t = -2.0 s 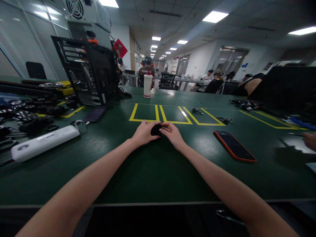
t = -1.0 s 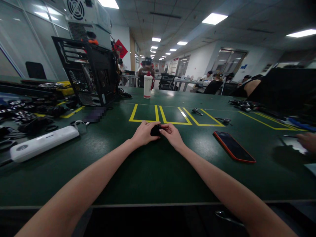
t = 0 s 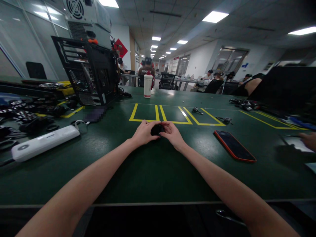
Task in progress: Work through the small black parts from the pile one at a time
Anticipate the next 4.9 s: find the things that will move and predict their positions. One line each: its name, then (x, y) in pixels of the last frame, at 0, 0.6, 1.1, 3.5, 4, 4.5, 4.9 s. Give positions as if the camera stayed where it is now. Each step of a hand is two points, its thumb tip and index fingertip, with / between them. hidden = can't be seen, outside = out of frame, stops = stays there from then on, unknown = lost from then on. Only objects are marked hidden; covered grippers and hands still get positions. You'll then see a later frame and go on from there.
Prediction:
small black rounded plastic part: (157, 130) (156, 130) (156, 130) hidden hidden hidden (64, 159)
right hand: (161, 133)/(163, 124) (164, 128)/(164, 122) (168, 125)/(167, 122) unknown

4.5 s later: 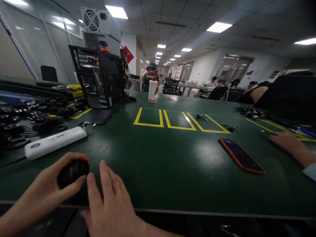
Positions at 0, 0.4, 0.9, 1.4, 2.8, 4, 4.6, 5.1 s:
small black rounded plastic part: hidden (73, 159) (74, 159) (150, 137) (159, 134) stops
right hand: (83, 218)/(89, 180) (120, 232)/(117, 209) (155, 224)/(146, 209) (163, 143)/(160, 138) (165, 137)/(163, 131) stops

